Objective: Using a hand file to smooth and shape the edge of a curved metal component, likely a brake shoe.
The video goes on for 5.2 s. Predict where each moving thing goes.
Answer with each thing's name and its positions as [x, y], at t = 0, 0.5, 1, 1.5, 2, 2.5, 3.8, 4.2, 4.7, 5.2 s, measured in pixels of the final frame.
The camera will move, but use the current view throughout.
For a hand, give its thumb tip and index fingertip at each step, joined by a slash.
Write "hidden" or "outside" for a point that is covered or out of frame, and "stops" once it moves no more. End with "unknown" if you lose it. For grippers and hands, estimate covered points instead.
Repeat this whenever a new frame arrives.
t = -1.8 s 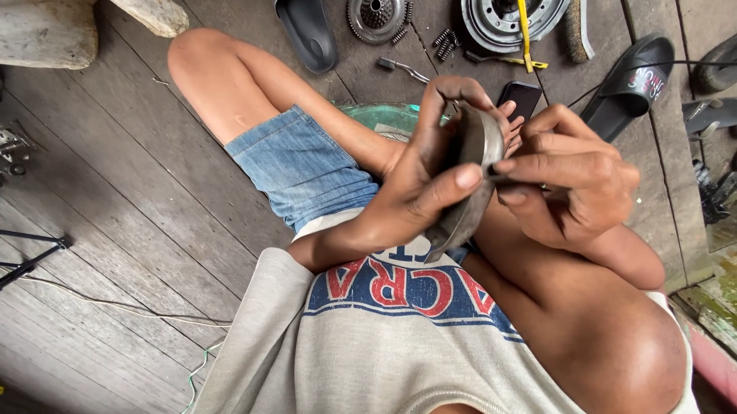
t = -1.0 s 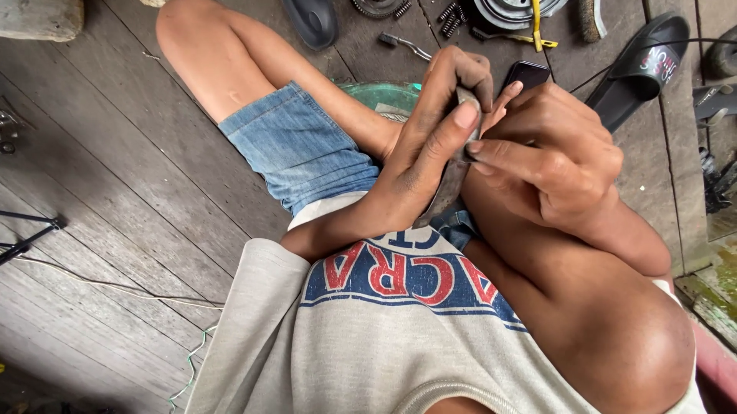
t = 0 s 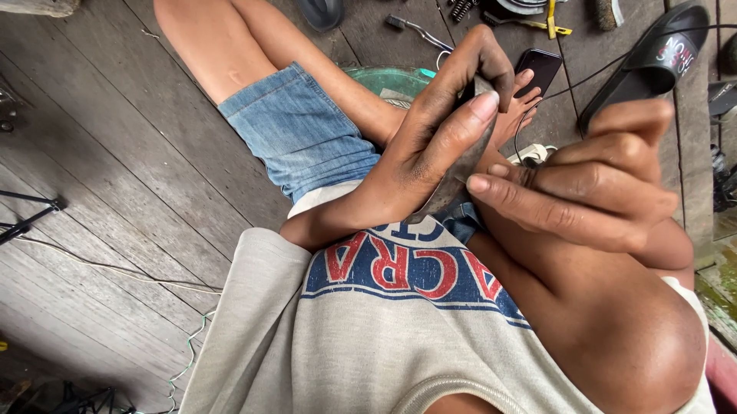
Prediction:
curved metal brake shoe: [464, 164] [464, 165] [465, 166] [465, 162] [466, 161] [467, 156] [462, 157] [460, 152] stops
small thin metal file: [463, 182] [464, 180] [471, 169] [467, 178] [482, 159] [477, 155] [471, 165] [476, 154] [468, 159] [460, 162]
left hand: [486, 99]/[507, 96] [490, 100]/[508, 97] [487, 105]/[505, 97] [487, 98]/[510, 83] [491, 102]/[512, 81] [488, 96]/[511, 86] [467, 74]/[500, 96] [462, 68]/[498, 93] [460, 67]/[496, 88] [458, 66]/[493, 86]
right hand: [475, 187]/[469, 192] [476, 182]/[487, 188] [494, 174]/[492, 174] [478, 183]/[482, 179] [496, 164]/[505, 165] [505, 172]/[501, 162] [484, 172]/[491, 178] [488, 169]/[497, 160] [484, 160]/[489, 163] [473, 166]/[477, 169]

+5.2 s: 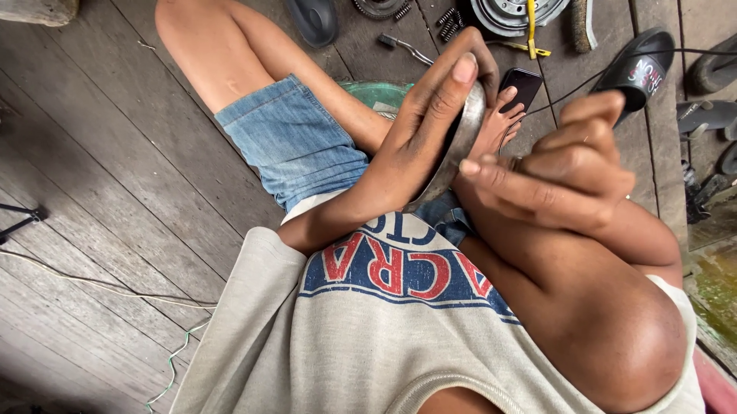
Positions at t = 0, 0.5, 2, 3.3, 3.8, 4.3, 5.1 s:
curved metal brake shoe: [459, 147] [464, 150] [463, 145] [463, 147] [468, 142] [465, 131] [457, 133]
left hand: [461, 71]/[490, 92] [473, 77]/[499, 97] [469, 71]/[494, 91] [474, 73]/[498, 97] [483, 63]/[510, 91] [463, 50]/[501, 71] [478, 75]/[494, 72]
right hand: [469, 170]/[473, 171] [468, 172]/[472, 173] [456, 163]/[463, 180] [485, 159]/[493, 154] [496, 178]/[493, 158] [479, 154]/[481, 160] [466, 162]/[466, 169]

